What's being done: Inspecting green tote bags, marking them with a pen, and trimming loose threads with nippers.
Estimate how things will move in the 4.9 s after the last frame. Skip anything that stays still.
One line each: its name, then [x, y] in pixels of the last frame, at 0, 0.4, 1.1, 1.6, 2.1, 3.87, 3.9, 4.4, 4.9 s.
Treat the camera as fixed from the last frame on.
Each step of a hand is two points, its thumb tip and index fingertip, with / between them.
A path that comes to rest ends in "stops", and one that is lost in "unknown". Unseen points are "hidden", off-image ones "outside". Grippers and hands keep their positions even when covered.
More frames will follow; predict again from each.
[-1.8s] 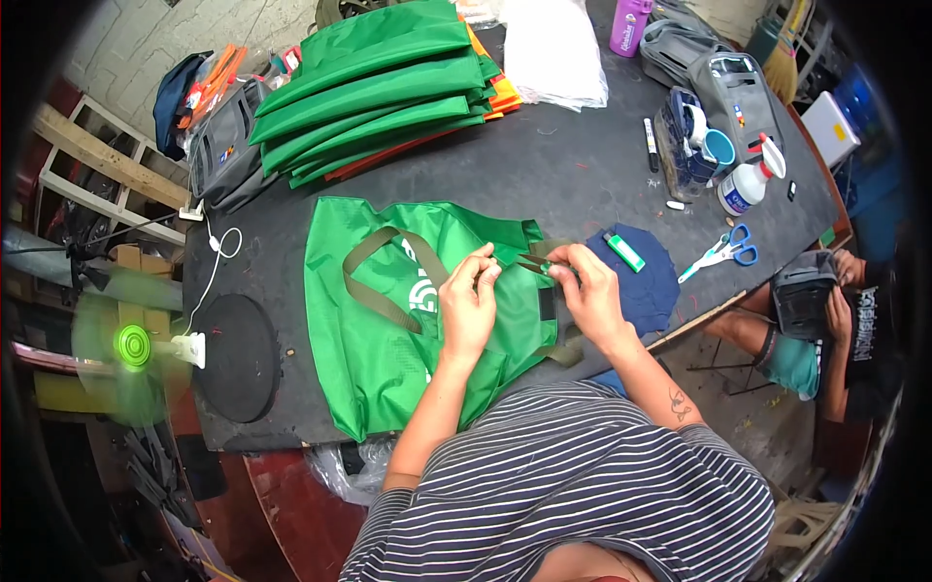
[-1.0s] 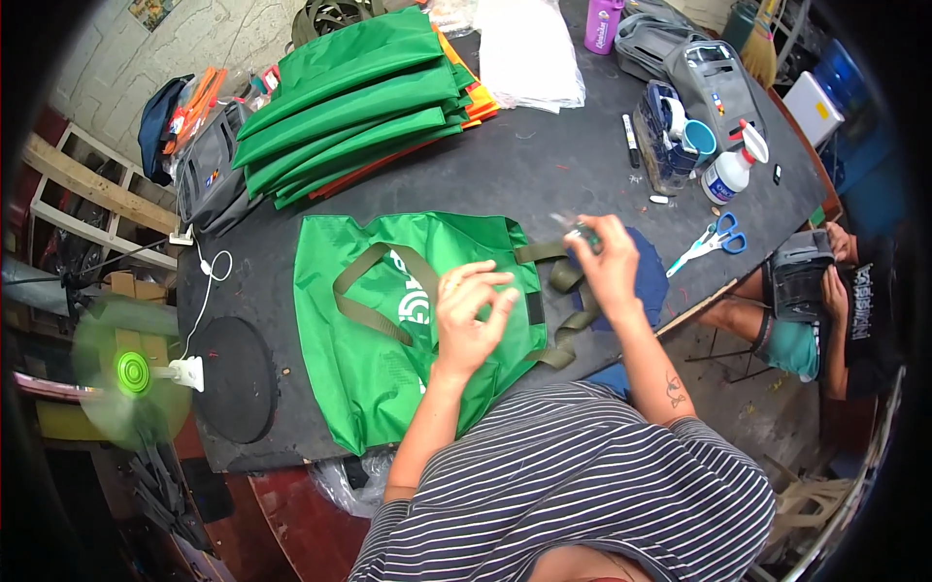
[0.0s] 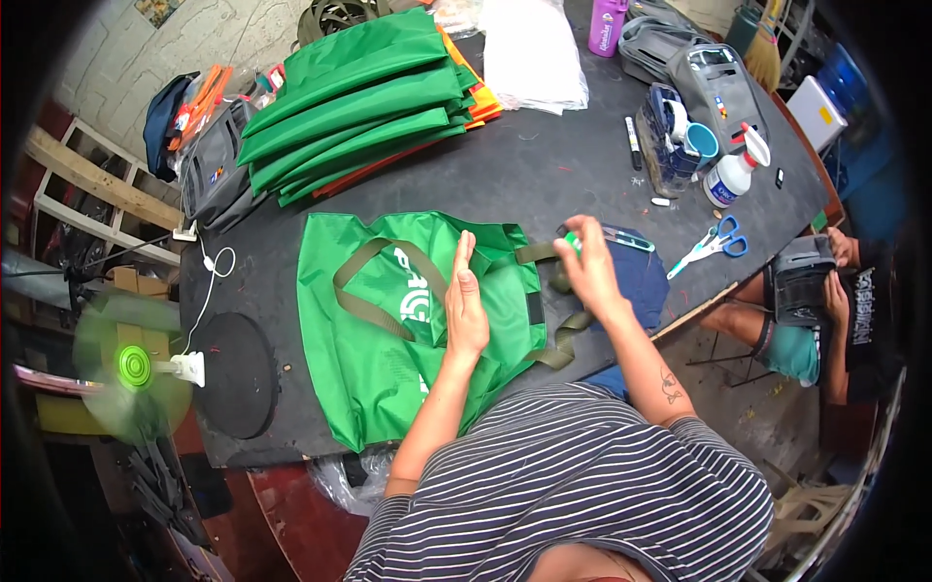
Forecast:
green lighter: [572, 242] [509, 275] [533, 267] [533, 264] [530, 244] [521, 240] [521, 240] [594, 221] [609, 228]
right hand: [559, 246]/[573, 230] [497, 272]/[514, 261] [523, 266]/[538, 255] [522, 263]/[537, 253] [514, 239]/[534, 231] [507, 237]/[523, 228] [507, 237]/[524, 228] [573, 214]/[592, 214] [556, 179]/[561, 171]

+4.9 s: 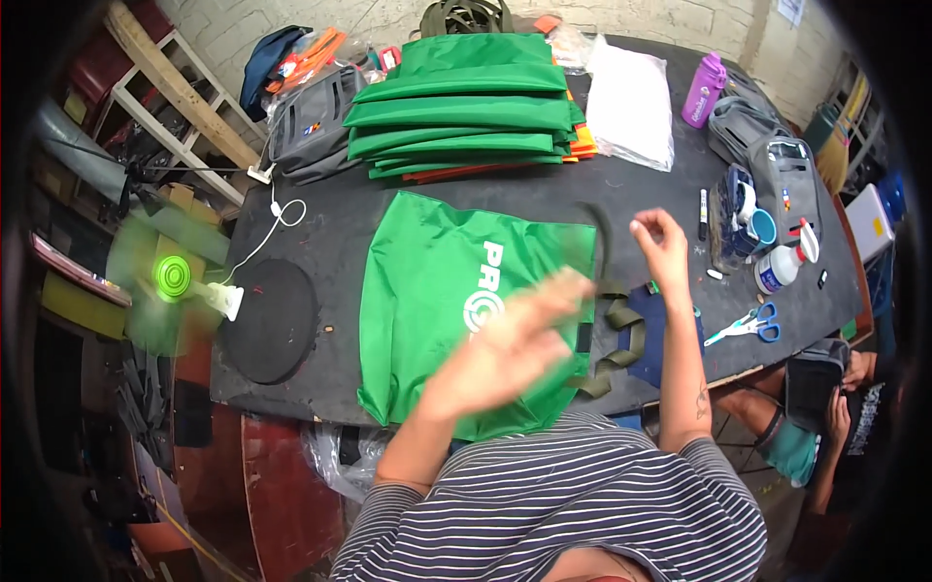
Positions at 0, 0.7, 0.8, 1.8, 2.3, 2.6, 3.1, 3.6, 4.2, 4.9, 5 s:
green tote bag with olive straps: [473, 308] [476, 312] [467, 304] [497, 206] [480, 286] [221, 308] [539, 329] [537, 329] [530, 337] stops
left hand: [536, 351]/[549, 292] [395, 403]/[370, 376] [360, 391]/[345, 371] [177, 137]/[175, 102] [151, 178]/[166, 123] unknown
right hand: [629, 227]/[635, 221] [422, 198]/[413, 177] [425, 175]/[410, 165] outside unknown

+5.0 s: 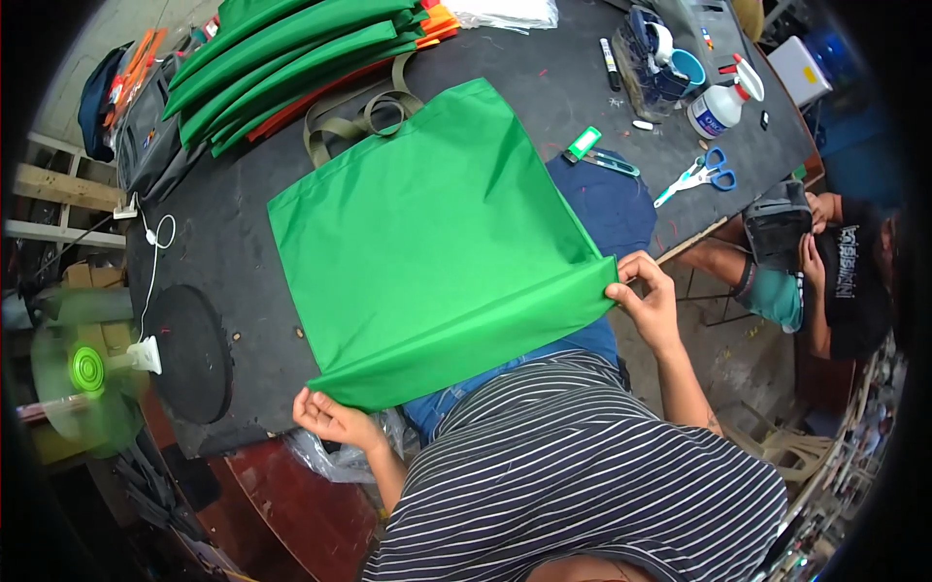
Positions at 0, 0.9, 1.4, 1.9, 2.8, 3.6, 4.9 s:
green tote bag with olive straps: [440, 247] [455, 269] [475, 248] [459, 246] [431, 257] [432, 246] [420, 248]
left hand: [313, 393]/[305, 387] [328, 421]/[320, 416] [348, 402]/[343, 398] [336, 392]/[335, 386] [447, 340]/[412, 302] [443, 335]/[413, 301] [256, 4]/outside
right hand: [605, 290]/[619, 281] [624, 341]/[608, 302] [637, 231]/[634, 226] [620, 253]/[619, 245] [580, 251]/[569, 214] [504, 288]/[502, 231] unknown

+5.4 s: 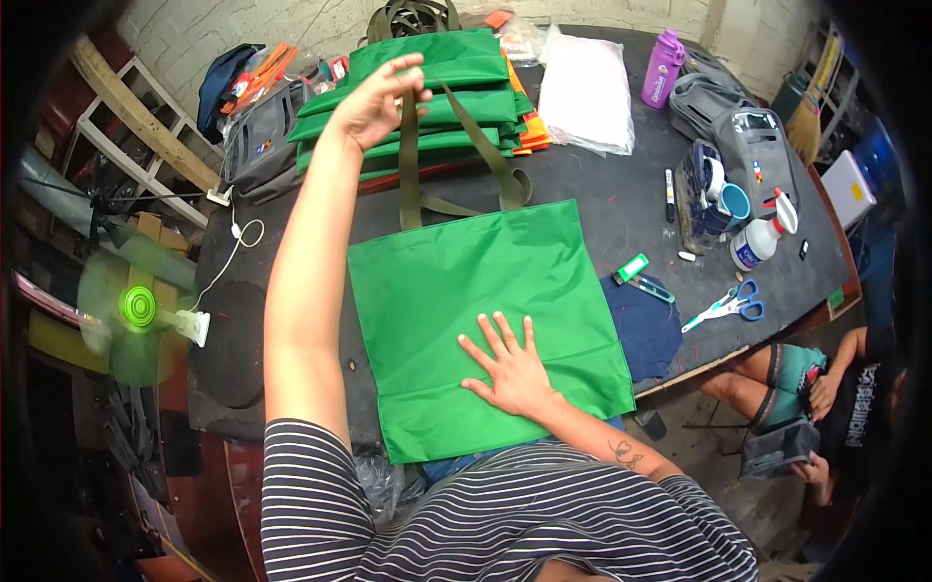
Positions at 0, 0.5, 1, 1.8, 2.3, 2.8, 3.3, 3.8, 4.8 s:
green tote bag with olive straps: [488, 327] [493, 332] [486, 326] [496, 333] [489, 332] [494, 341] [499, 340] [494, 336] [510, 333]
left hand: [422, 87]/[427, 65] [422, 206]/[405, 191] [485, 159]/[496, 164] [452, 223]/[443, 215] [445, 150]/[437, 139] [409, 184]/[404, 188] [481, 269]/[461, 266] [412, 84]/[426, 66] [494, 320]/[486, 280]

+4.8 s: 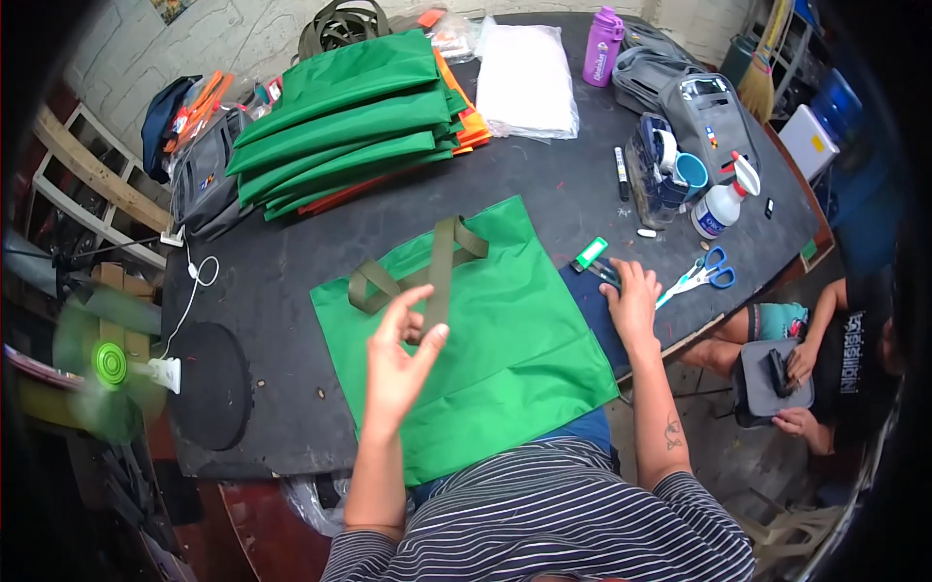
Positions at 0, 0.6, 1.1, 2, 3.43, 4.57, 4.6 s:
green tote bag with olive straps: [466, 342] [447, 346] [441, 360] [461, 369] [454, 370] [458, 362] [452, 363]
thread nippers: [604, 272] [527, 242] [497, 253] [692, 285] [552, 248] [553, 269] [545, 263]
left hand: [448, 330]/[434, 291] [502, 374]/[477, 322] [483, 284]/[450, 251] [462, 268]/[453, 217] [448, 273]/[447, 247] [406, 201]/[414, 153] [379, 211]/[397, 156]
right hand: [607, 290]/[615, 263] [503, 239]/[513, 233] [478, 257]/[484, 267] [661, 281]/[673, 260] [523, 238]/[517, 250] [527, 282]/[538, 239] [523, 284]/[539, 235]

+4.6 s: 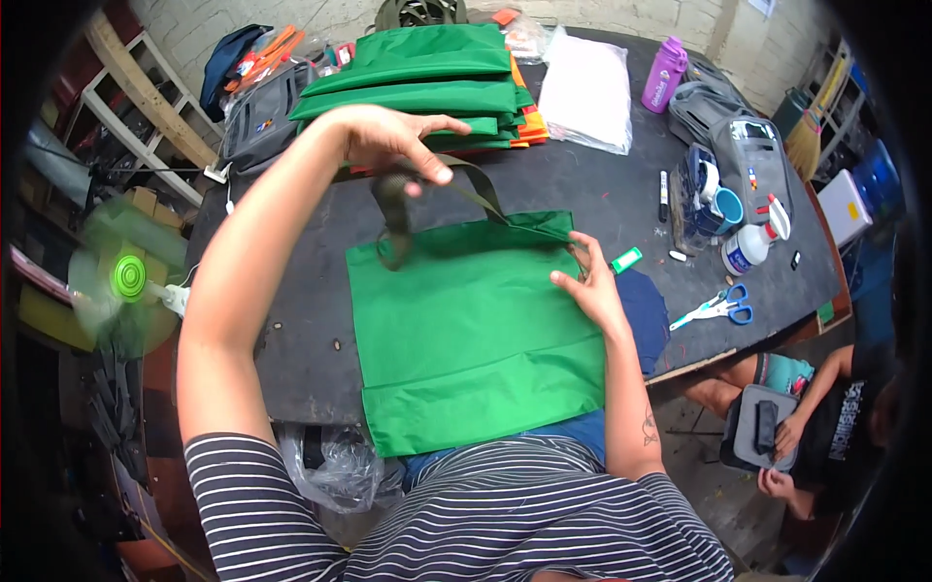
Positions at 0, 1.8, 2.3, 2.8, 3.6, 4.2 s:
green tote bag with olive straps: [478, 335] [464, 324] [471, 324] [464, 315] [477, 325] [476, 327]
thread nippers: [580, 262] [545, 288] [547, 291] [575, 283] [620, 271] [654, 283]
left hand: [440, 175]/[462, 133] [432, 118]/[446, 95] [393, 166]/[388, 152] [408, 111]/[412, 101] [386, 211]/[371, 147] [386, 414]/[364, 393]
right hand: [554, 278]/[578, 236] [538, 300]/[545, 265] [541, 301]/[548, 265] unknown

